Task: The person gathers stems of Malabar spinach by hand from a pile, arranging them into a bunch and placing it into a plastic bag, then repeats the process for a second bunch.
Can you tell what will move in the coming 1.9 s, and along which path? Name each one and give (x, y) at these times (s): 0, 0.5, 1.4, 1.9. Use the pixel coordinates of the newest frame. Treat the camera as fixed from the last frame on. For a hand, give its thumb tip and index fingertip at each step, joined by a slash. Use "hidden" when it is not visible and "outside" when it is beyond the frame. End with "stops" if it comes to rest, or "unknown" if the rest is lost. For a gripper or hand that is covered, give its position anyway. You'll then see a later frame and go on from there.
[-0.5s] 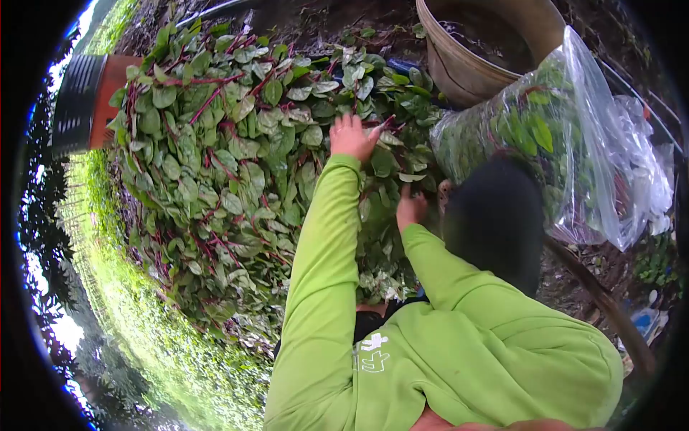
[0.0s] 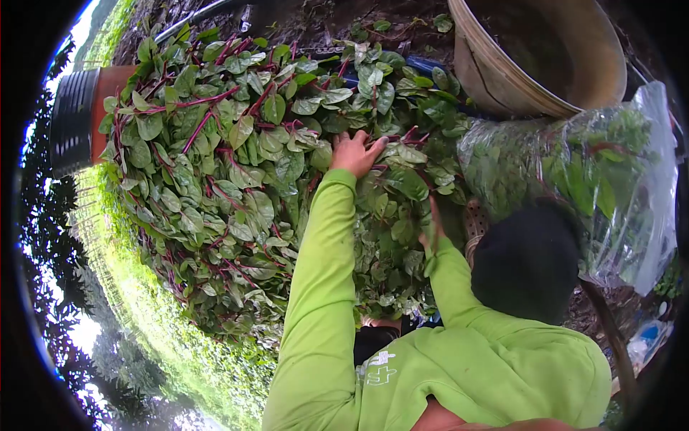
bunch of Malabar spinach stems: (396, 194) (404, 186) (389, 160) (278, 254)
left hand: (385, 141)/(361, 135) (384, 134)/(359, 131) (273, 156)/(268, 106) (76, 301)/(61, 247)
right hand: (425, 202)/(414, 193) (435, 196)/(421, 191) (435, 190)/(417, 186) (360, 186)/(343, 186)

